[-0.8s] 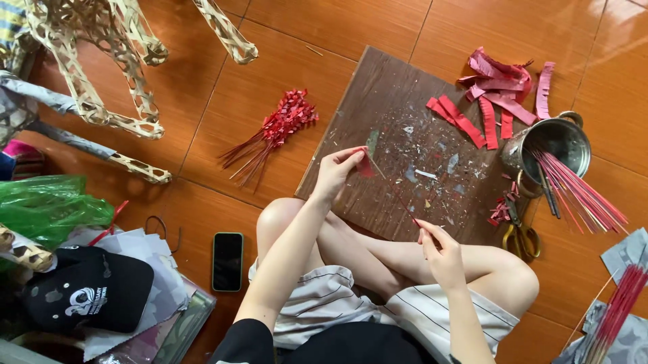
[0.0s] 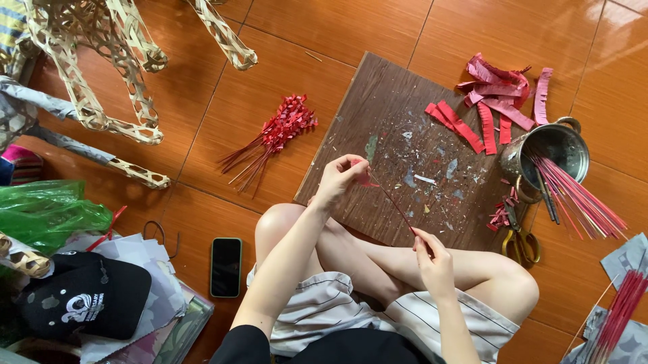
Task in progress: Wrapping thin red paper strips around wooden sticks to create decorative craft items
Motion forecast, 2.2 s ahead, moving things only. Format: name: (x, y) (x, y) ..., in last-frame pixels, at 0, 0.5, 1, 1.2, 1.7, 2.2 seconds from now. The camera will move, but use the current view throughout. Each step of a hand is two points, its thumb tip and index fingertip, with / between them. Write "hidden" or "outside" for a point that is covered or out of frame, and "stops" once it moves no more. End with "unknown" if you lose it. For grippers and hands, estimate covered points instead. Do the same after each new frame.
small red paper strip: (363, 176) (363, 172) (363, 170) (365, 169) (365, 169) (367, 160)
left hand: (368, 163)/(368, 162) (364, 163)/(369, 159) (363, 162)/(367, 152) (364, 161)/(366, 150) (368, 160)/(361, 146) (365, 162)/(364, 160)

